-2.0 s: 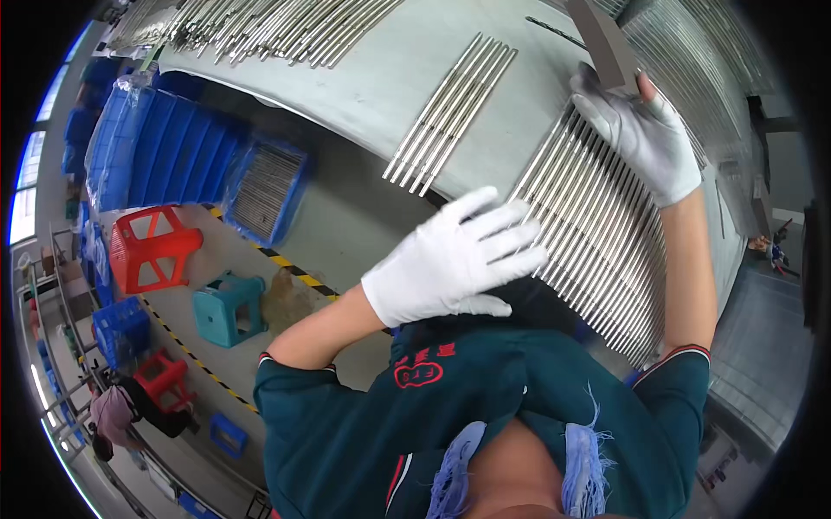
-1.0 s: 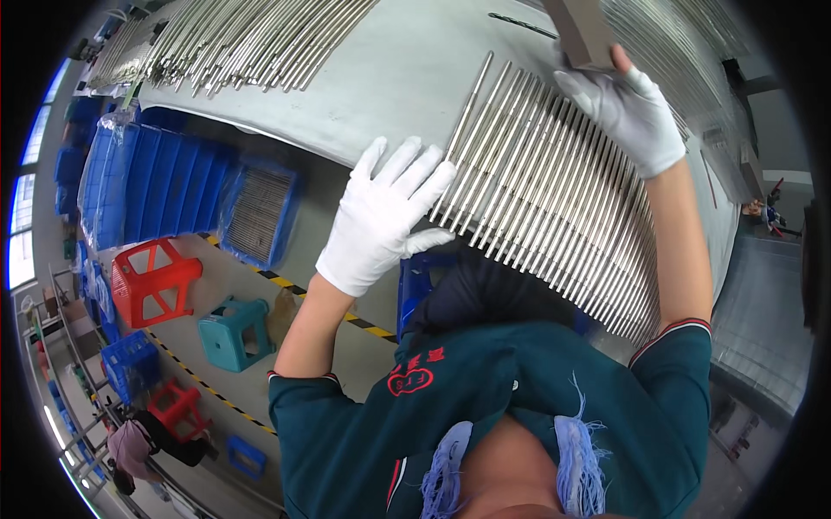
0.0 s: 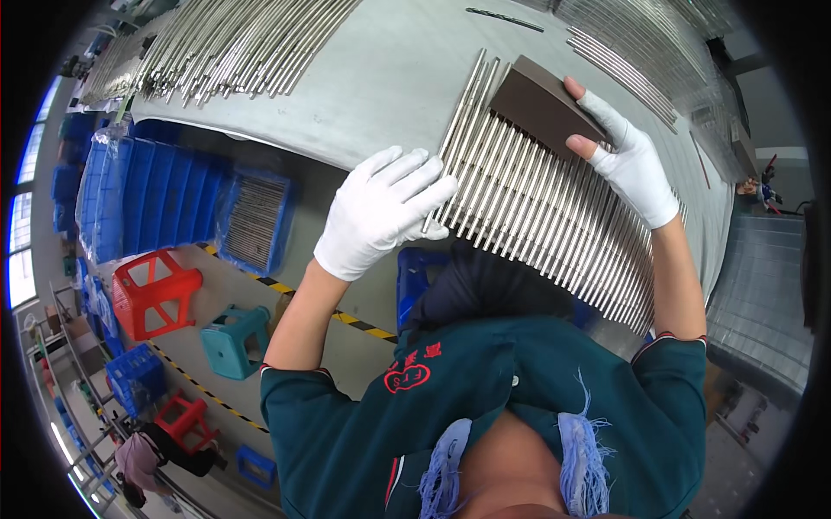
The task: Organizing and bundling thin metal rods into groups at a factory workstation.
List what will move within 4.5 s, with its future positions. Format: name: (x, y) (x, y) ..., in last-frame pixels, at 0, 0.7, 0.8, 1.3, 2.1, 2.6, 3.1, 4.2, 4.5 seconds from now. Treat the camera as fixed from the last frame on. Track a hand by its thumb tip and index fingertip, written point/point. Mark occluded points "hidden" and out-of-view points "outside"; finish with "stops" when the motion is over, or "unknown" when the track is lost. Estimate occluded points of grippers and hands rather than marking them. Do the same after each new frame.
brown rectangular block: (545, 106) (503, 103) (547, 108) (434, 9) (691, 127) (689, 132) (725, 161) (730, 139) (728, 135)
wide row of metal rods: (552, 195) (552, 195) (552, 195) (552, 176) (566, 202) (562, 202) (582, 207) (567, 198) (567, 198)
small group of metal rods: (478, 148) (472, 148) (473, 146) (470, 140) (480, 142) (494, 142) (484, 154) stops
left hand: (446, 232)/(449, 179) (436, 219)/(449, 179) (436, 220)/(449, 180) (446, 249)/(446, 142) (500, 147)/(463, 92) (512, 157)/(481, 103) (614, 338)/(649, 282) (646, 444)/(627, 438) (591, 395)/(605, 366)
right hand: (572, 139)/(570, 83) (538, 131)/(515, 78) (578, 136)/(567, 83) (481, 6)/outside (697, 146)/(718, 132) (703, 141)/(721, 127) (736, 179)/(738, 161) (723, 156)/(724, 149) (727, 160)/(724, 149)

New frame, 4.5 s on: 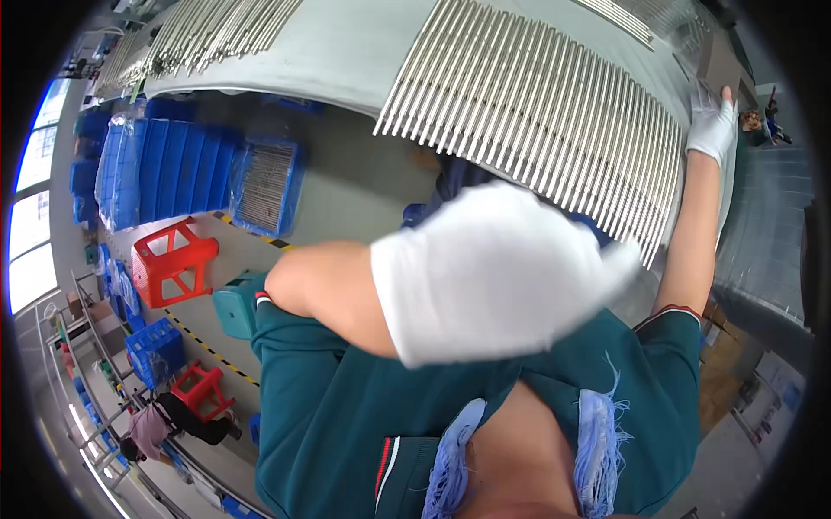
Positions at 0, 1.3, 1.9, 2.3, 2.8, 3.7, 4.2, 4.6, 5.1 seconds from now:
brown rectangular block: (722, 65) (723, 80) (710, 66) (714, 61) (730, 76) (735, 78) (731, 78) hidden hidden
small group of metal rods: (426, 67) (426, 67) (415, 71) (422, 69) (408, 65) (390, 38) stops
left hand: (561, 302)/(576, 261) (468, 130)/(467, 45) (500, 31)/outside (518, 42)/outside (484, 19)/outside (537, 49)/(533, 8) (612, 101)/(621, 59) (573, 65)/(581, 14) (646, 154)/(666, 116)
right hand: (725, 89)/(722, 83) (730, 107)/(720, 93) (716, 89)/(715, 82) (718, 82)/(730, 79) (734, 97)/(740, 95) (736, 99)/(739, 95) (733, 96)/(738, 95) (745, 93)/(746, 86) (749, 98)/(744, 88)

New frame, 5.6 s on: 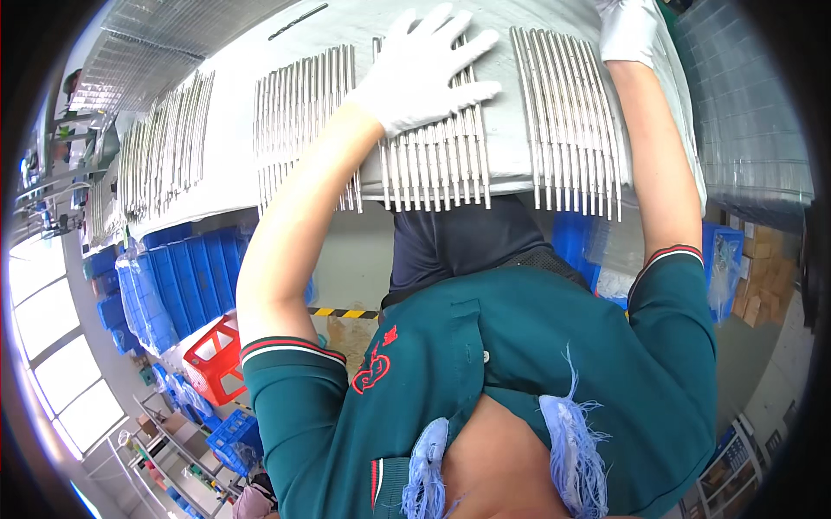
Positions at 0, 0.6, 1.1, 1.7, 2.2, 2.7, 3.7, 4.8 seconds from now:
wide row of metal rods: (435, 127) (443, 121) (449, 119) (407, 118) (414, 116) (422, 115) (416, 117) (439, 117)
left hand: (495, 89)/(489, 33) (485, 101)/(493, 40) (632, 136)/(629, 74) (533, 203)/(548, 132) (548, 200)/(561, 133) (580, 212)/(593, 151) (429, 162)/(398, 90) (313, 133)/(263, 113)

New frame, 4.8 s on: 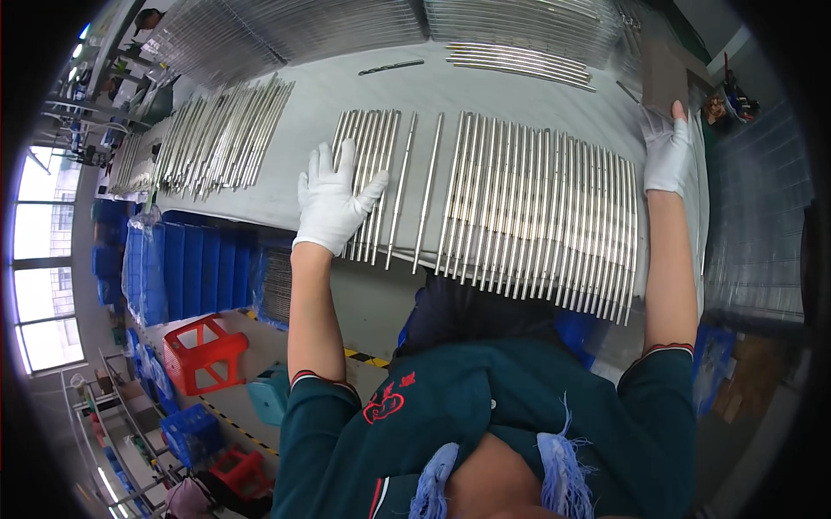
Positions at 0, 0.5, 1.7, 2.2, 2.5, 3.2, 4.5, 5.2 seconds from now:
brown rectangular block: (665, 78) (645, 73) (552, 76) (546, 66) stops
wide row of metal rods: (496, 201) (496, 202) (474, 185) (482, 187) (491, 198) (502, 202) stops
left hand: (384, 181)/(341, 142) (494, 222)/(456, 147) (428, 265)/(397, 187) (435, 272)/(404, 190) (466, 293)/(472, 219) (438, 267)/(475, 240) (547, 298)/(567, 251) (537, 299)/(571, 281)
right hand: (677, 104)/(671, 95) (659, 98)/(677, 88) (591, 72)/(595, 55) (594, 75)/(606, 47) (662, 84)/(678, 61) (594, 240)/(562, 205) (572, 298)/(593, 223) (612, 282)/(610, 214)

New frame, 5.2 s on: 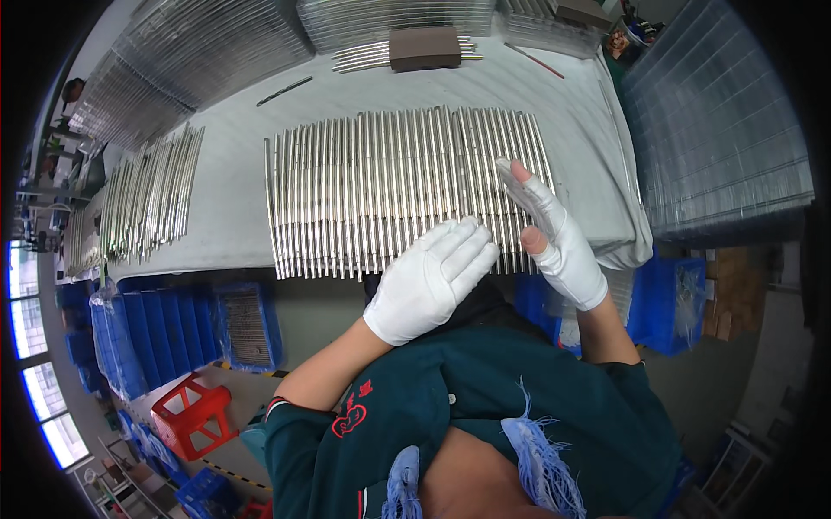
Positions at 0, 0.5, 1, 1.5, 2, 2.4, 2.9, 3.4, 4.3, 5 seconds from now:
handful of metal rods: hidden (558, 170) (551, 196) (567, 177) (577, 186) (594, 186) (588, 189) (556, 193) (541, 132) (595, 66)
left hand: (466, 275)/(492, 246) (507, 289)/(512, 238) (487, 272)/(506, 245) (515, 283)/(530, 220) (520, 283)/(526, 220) (539, 284)/(551, 226) (518, 269)/(532, 218) (544, 253)/(559, 215) (305, 181)/(279, 168) (324, 181)/(293, 163)
right hand: (527, 233)/(512, 169) (553, 189)/(530, 161) (548, 201)/(526, 176) (570, 199)/(548, 168) (583, 200)/(566, 171) (599, 197)/(581, 169) (595, 199)/(577, 171) (562, 208)/(543, 179) (532, 180)/(524, 137) (569, 98)/(571, 70)

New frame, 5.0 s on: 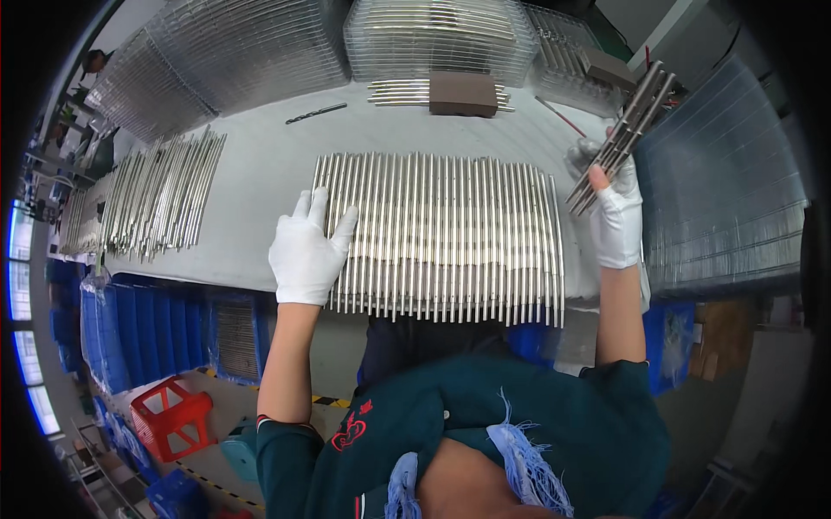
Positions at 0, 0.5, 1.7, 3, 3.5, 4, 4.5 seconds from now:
handful of metal rods: (622, 138) (614, 117) (609, 140) (651, 147) (576, 88) (586, 97) (389, 204)
single metal rod: hidden hidden (317, 192) (317, 192) (317, 192) (318, 234) (297, 223)
left hand: (351, 215)/(321, 192) (362, 217)/(327, 196) (447, 322)/(462, 276) (380, 253)/(339, 206) unknown
right hand: (595, 166)/(599, 138) (595, 123)/(605, 102) (609, 137)/(597, 124) (610, 155)/(606, 137) (552, 99)/(544, 88) (574, 99)/(562, 89) (381, 223)/(371, 217)

